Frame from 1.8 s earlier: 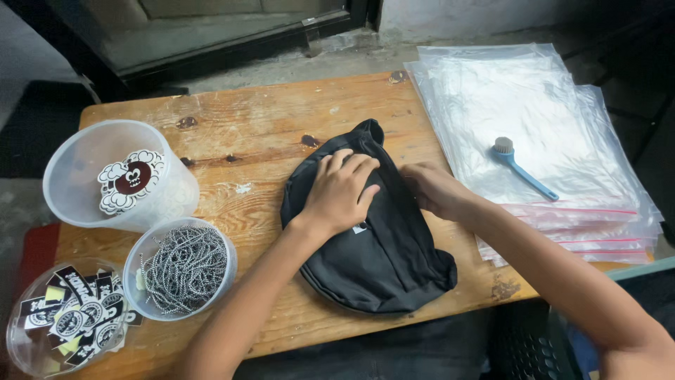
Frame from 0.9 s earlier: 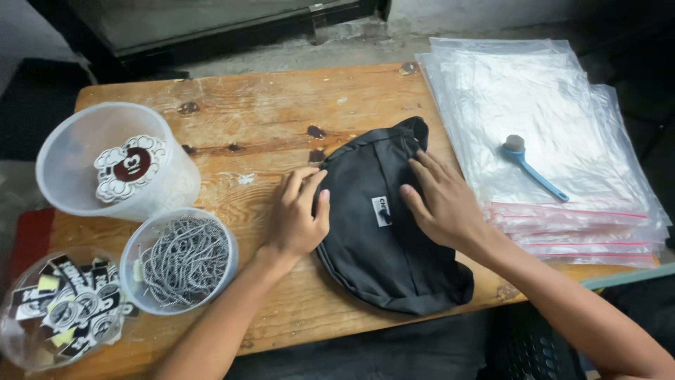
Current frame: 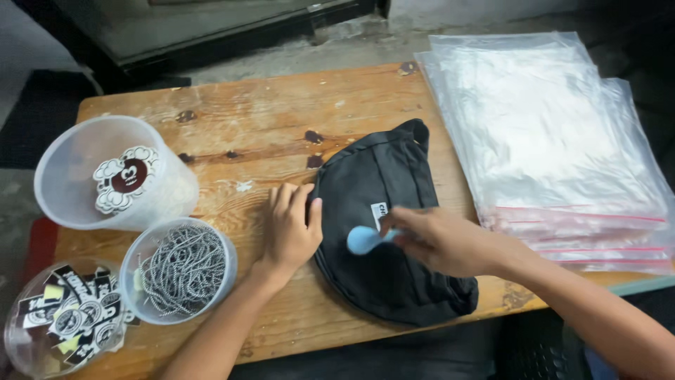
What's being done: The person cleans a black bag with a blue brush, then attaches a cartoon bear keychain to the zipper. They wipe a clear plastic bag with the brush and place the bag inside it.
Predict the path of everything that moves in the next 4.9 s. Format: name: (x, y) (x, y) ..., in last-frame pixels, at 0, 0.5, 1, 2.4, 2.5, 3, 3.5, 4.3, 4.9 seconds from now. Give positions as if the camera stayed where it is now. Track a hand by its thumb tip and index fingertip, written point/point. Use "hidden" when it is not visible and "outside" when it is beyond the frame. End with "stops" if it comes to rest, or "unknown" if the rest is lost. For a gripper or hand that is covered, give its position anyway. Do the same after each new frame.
blue brush: (388, 236) (343, 199) (349, 206) (444, 335) (437, 321) (378, 179) (399, 148) (464, 252) (460, 235)
left hand: (318, 200)/(313, 189) (308, 197)/(311, 190) (310, 193)/(314, 186) (348, 232)/(356, 213) (348, 233)/(356, 211) (344, 236)/(334, 196) (347, 238)/(348, 204) (349, 236)/(364, 217) (347, 237)/(361, 215)
right hand: (397, 242)/(389, 234) (353, 202)/(344, 197) (360, 213)/(351, 203) (455, 328)/(443, 336) (452, 314)/(444, 322) (388, 184)/(379, 172) (406, 154)/(397, 145) (474, 262)/(460, 255) (470, 247)/(456, 230)

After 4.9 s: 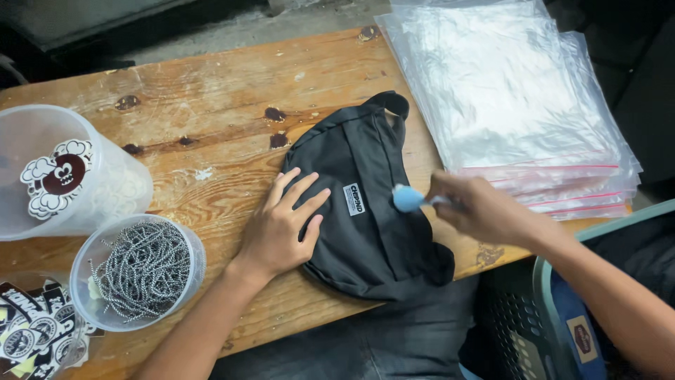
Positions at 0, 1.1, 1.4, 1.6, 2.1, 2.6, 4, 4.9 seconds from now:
black fabric bag: (359, 205) (347, 205) (353, 206) (354, 204) (352, 204) (344, 192) (332, 185) (351, 202)
blue brush: (430, 201) (386, 298) (339, 176) (317, 178) (361, 278) (393, 249) (423, 179) (420, 173)
left hand: (317, 216)/(329, 192) (286, 203)/(302, 179) (288, 205)/(283, 167) (278, 200)/(276, 167) (277, 202)/(279, 168) (276, 206)/(288, 186) (344, 214)/(346, 229) (383, 235)/(386, 247)
right hand: (441, 211)/(426, 196) (391, 292)/(390, 297) (346, 177)/(339, 176) (325, 180)/(314, 175) (370, 283)/(364, 280) (410, 275)/(407, 250) (423, 189)/(425, 177) (407, 187)/(420, 181)

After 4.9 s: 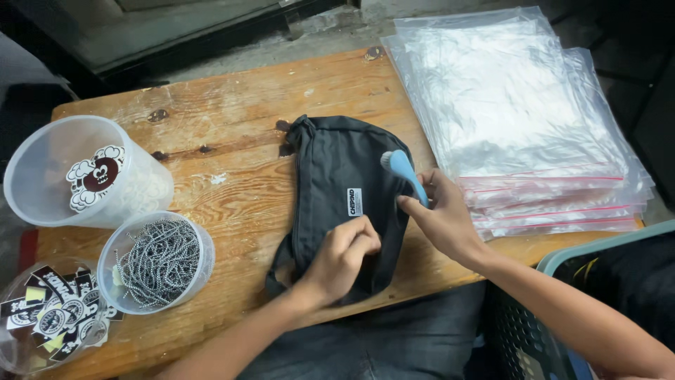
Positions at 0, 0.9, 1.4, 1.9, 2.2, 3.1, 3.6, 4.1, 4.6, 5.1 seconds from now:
black fabric bag: (346, 207) (343, 214) (344, 217) (341, 215) (344, 215) (330, 216) (335, 217) (349, 188) (346, 205) (338, 210)
blue brush: (413, 182) (401, 207) (420, 167) (419, 171) (445, 187) (413, 240) (470, 189) (441, 119) (402, 138) (369, 165)
left hand: (374, 237)/(377, 250) (397, 172)/(389, 185) (386, 167)/(382, 183) (379, 161)/(378, 178) (385, 165)/(383, 182) (256, 250)/(294, 236) (299, 259)/(296, 225) (276, 136)/(279, 150) (313, 166)/(298, 172) (293, 172)/(283, 181)
right hand: (401, 194)/(414, 189) (400, 217)/(408, 203) (418, 177)/(426, 166) (419, 171)/(424, 172) (445, 205)/(451, 200) (412, 237)/(413, 232) (451, 202)/(450, 199) (412, 133)/(434, 131) (384, 156)/(401, 149) (367, 173)/(374, 161)

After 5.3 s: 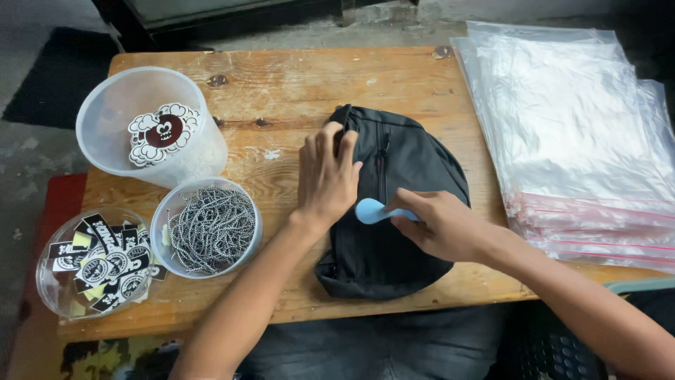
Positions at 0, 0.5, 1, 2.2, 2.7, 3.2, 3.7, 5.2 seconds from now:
black fabric bag: (392, 203) (399, 201) (401, 198) (405, 202) (401, 204) (404, 205) (402, 205) (406, 213)
blue brush: (393, 212) (386, 141) (421, 215) (419, 110) (478, 245) (443, 294) (437, 204) (411, 295)
left hand: (357, 163)/(353, 136) (352, 170)/(351, 144) (366, 176)/(375, 160) (374, 190)/(385, 170) (393, 198)/(386, 171) (395, 200)/(390, 173) (390, 195)/(390, 171) (374, 185)/(374, 173)
right hand: (397, 219)/(390, 212) (387, 148)/(380, 138) (423, 226)/(418, 214) (417, 117)/(414, 106) (480, 253)/(475, 255) (451, 295)/(441, 291) (443, 214)/(436, 205) (414, 299)/(410, 301)

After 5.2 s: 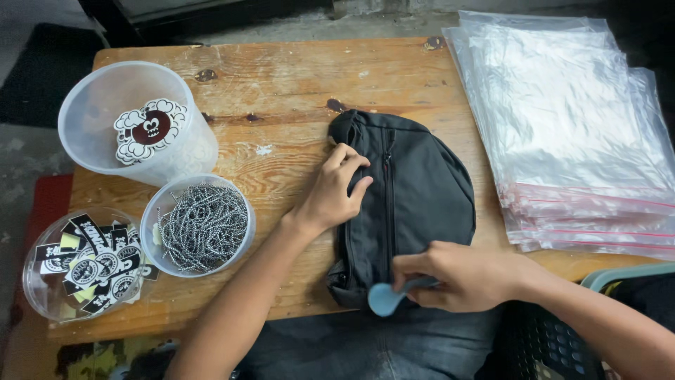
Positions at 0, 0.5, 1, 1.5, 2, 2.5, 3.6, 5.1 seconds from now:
black fabric bag: (401, 207) (403, 209) (405, 212) (398, 217) (395, 216) (395, 208) (402, 202) (384, 196)
blue brush: (407, 288) (396, 127) (432, 282) (478, 188) (454, 187) (456, 261) (352, 262) (434, 70)
left hand: (369, 179)/(368, 167) (360, 178)/(368, 161) (366, 187)/(374, 171) (391, 211)/(403, 184) (392, 211)/(403, 185) (395, 212)/(401, 187) (375, 172)/(390, 165) (401, 277)/(400, 245)
right hand: (411, 292)/(406, 294) (392, 133)/(390, 121) (442, 293)/(427, 289) (477, 198)/(476, 190) (453, 195)/(443, 184) (458, 275)/(453, 261) (344, 319)/(357, 259) (449, 82)/(431, 71)

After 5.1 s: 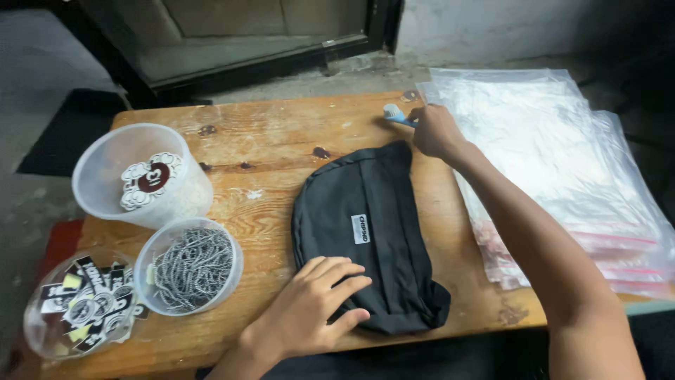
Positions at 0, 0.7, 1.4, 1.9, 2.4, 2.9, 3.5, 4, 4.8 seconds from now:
silver ball chain: hidden hidden (132, 183) (120, 162) (109, 143) (406, 193) (410, 251) (406, 258) (407, 262)
brown and white cartoon keychain tag: hidden hidden hidden hidden (103, 167) (338, 237) (384, 258) (386, 265) (386, 267)
left hand: (368, 314)/(369, 282) (138, 310)/(152, 299) (84, 261)/(94, 240) (116, 247)/(113, 215) (88, 239)/(51, 209) (344, 230)/(341, 216) (391, 254)/(391, 244) (393, 261)/(396, 250) (393, 264)/(396, 253)
right hand: (424, 131)/(409, 122) (224, 248)/(219, 243) (145, 159)/(120, 141) (157, 185)/(162, 161) (116, 151)/(111, 139) (408, 198)/(400, 200) (417, 249)/(411, 246) (413, 253)/(412, 251) (410, 261)/(414, 245)

